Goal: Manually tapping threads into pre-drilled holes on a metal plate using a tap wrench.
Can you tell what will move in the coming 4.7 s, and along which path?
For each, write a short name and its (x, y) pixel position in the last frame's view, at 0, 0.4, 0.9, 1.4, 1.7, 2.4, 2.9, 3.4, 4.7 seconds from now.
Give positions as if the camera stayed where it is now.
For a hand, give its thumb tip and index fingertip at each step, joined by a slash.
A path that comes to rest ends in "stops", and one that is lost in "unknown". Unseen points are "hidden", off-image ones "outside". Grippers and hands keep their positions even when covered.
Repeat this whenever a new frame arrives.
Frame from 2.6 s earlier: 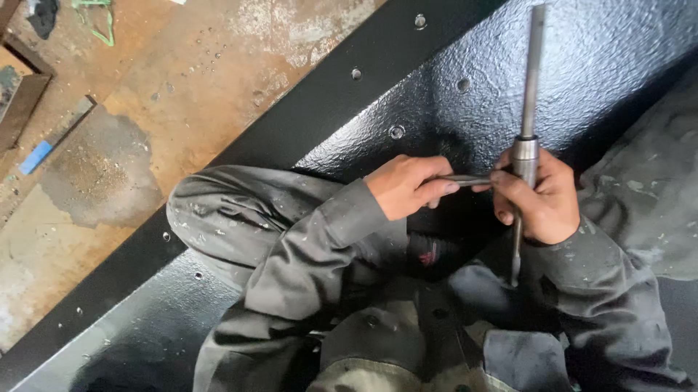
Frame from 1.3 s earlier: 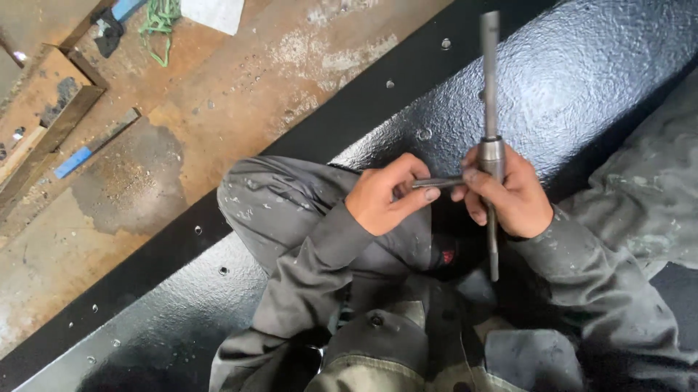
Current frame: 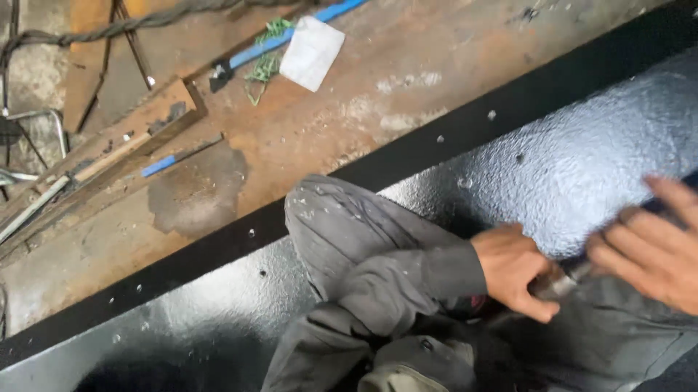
steel tap wrench with tap: (545, 287) (542, 303) (533, 253) (512, 271) (507, 265) (489, 254) (466, 228) (493, 232) (425, 134)
left hand: (550, 314)/(540, 285) (542, 333)/(535, 299) (558, 287)/(542, 228) (532, 275)/(516, 261) (529, 269)/(513, 261) (499, 273)/(502, 257) (488, 237)/(485, 236) (502, 247)/(520, 212) (417, 152)/(415, 144)
right hand: (600, 265)/(594, 238) (592, 309)/(624, 288) (602, 274)/(648, 265) (595, 294)/(601, 265) (614, 281)/(617, 260) (550, 279)/(568, 275) (509, 254)/(506, 246) (489, 254)/(510, 224) (429, 149)/(429, 127)

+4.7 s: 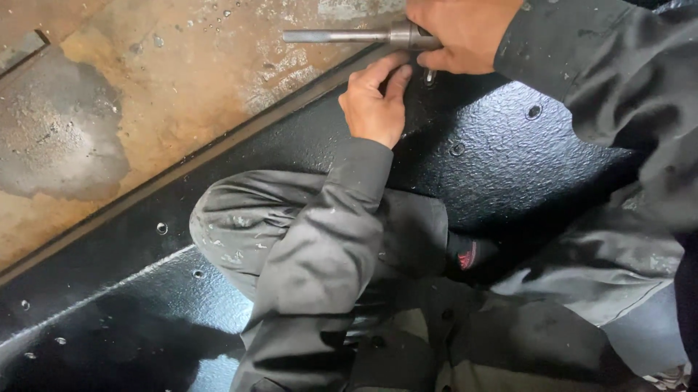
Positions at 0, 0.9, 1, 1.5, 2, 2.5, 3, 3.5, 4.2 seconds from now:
steel tap wrench with tap: (420, 37) (418, 50) (416, 53) (422, 46) (444, 69) (431, 61) (441, 53) (439, 57) (423, 63)
left hand: (407, 70)/(404, 56) (422, 83)/(413, 65) (421, 82)/(412, 66) (424, 83)/(422, 72) (440, 86)/(428, 74) (430, 85)/(428, 74) (433, 84)/(431, 68) (437, 79)/(441, 66) (440, 78)/(442, 66)
right hand: (423, 61)/(425, 22) (419, 70)/(427, 37) (420, 71)/(429, 41) (417, 68)/(426, 12) (421, 58)/(411, 40) (446, 75)/(456, 37) (423, 64)/(477, 57) (455, 77)/(419, 38) (433, 84)/(442, 46)

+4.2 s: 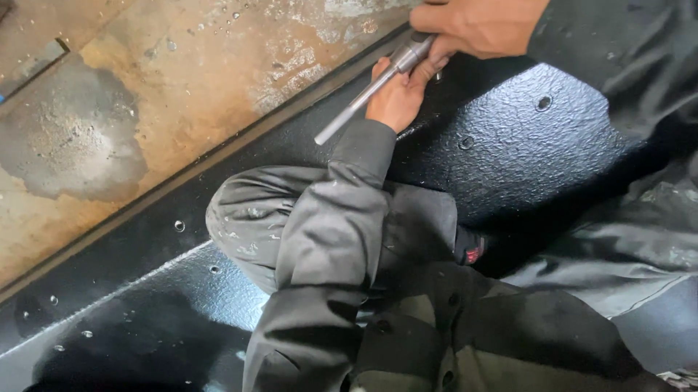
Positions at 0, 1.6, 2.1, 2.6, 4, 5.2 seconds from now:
steel tap wrench with tap: (419, 46) (443, 52) (430, 36) (439, 49) (467, 19) (365, 41)
left hand: (438, 61)/(440, 48) (443, 71)/(448, 58) (433, 71)/(437, 64) (439, 70)/(446, 56) (544, 175)/(508, 150) (247, 23)/outside

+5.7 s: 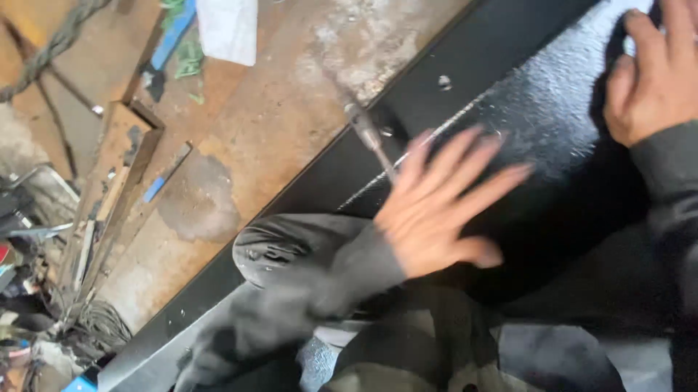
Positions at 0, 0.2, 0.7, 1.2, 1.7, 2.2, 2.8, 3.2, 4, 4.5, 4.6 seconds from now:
steel tap wrench with tap: (363, 126) (360, 102) (367, 130) (358, 123) (360, 128) (344, 122) (357, 106) (374, 97) (397, 135) (393, 154) (375, 162)
left hand: (494, 241)/(500, 153) (297, 147)/(271, 121) (503, 257)/(536, 166) outside/(304, 2) (481, 260)/(455, 231) (435, 173)/(389, 134) (312, 170)/(326, 162) (292, 124)/(309, 129) (298, 63)/(319, 73) outside (425, 17)/outside
right hand: (640, 80)/(634, 45) (646, 69)/(647, 37) (631, 88)/(633, 51) (661, 83)/(669, 43) (642, 79)/(639, 46) (634, 71)/(629, 35) (440, 25)/(442, 15) (421, 27)/(431, 23) (428, 162)/(461, 171) (356, 193)/(350, 180) (357, 185)/(348, 186)

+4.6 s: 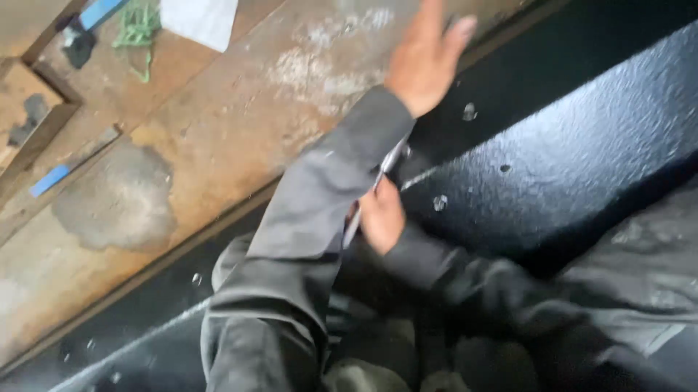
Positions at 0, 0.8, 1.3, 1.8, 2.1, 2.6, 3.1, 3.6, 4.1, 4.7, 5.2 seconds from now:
steel tap wrench with tap: (390, 159) (388, 104) (397, 123) (404, 116) (411, 125) (396, 131) (383, 101) (395, 105) (389, 122) (382, 102) (352, 109)
left hand: (463, 27)/(447, 5) (354, 135)/(338, 140) (347, 91)/(341, 90) (308, 82)/(294, 81) (327, 61)/(327, 61) (458, 7)/outside (404, 10)/outside (453, 24)/(425, 28) (350, 59)/(333, 76) (360, 184)/(328, 147) (398, 182)/(371, 144)
right hand: (371, 180)/(361, 180) (433, 28)/(450, 26) (455, 161)/(479, 146) (459, 154)/(465, 167) (452, 165)/(464, 177) (360, 170)/(364, 170) (375, 153)/(358, 174) (383, 146)/(369, 179) (421, 153)/(459, 178) outside (466, 45)/(474, 42)

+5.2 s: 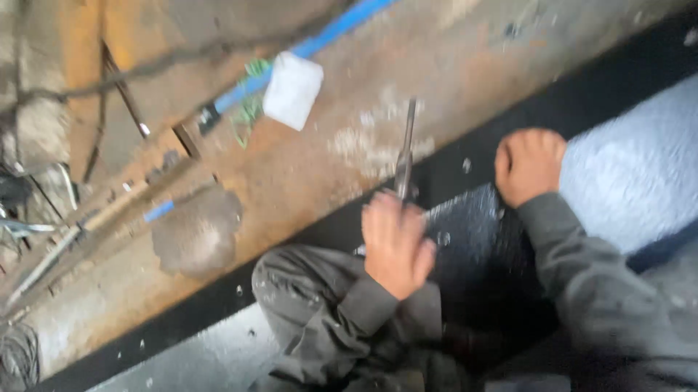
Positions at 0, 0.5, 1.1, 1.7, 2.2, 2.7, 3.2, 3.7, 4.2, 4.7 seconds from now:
steel tap wrench with tap: (404, 176) (411, 169) (420, 162) (395, 176) (430, 178) (378, 176) (416, 170) (386, 184) (411, 170) (408, 191)
left hand: (431, 240)/(414, 204) (521, 101)/(504, 82) (457, 248)/(448, 183) (386, 119)/(376, 104) (545, 240)/(563, 175) (354, 141)/(350, 127) (552, 221)/(570, 168) (362, 125)/(359, 142) (440, 237)/(425, 201) (514, 127)/(518, 126)
right hand: (501, 148)/(507, 147) (502, 156)/(508, 137) (514, 140)/(515, 134) (524, 142)/(525, 134) (511, 148)/(514, 134) (519, 149)/(524, 136) (511, 151)/(513, 140) (517, 155)/(516, 147) (431, 188)/(433, 166) (435, 207)/(439, 189)

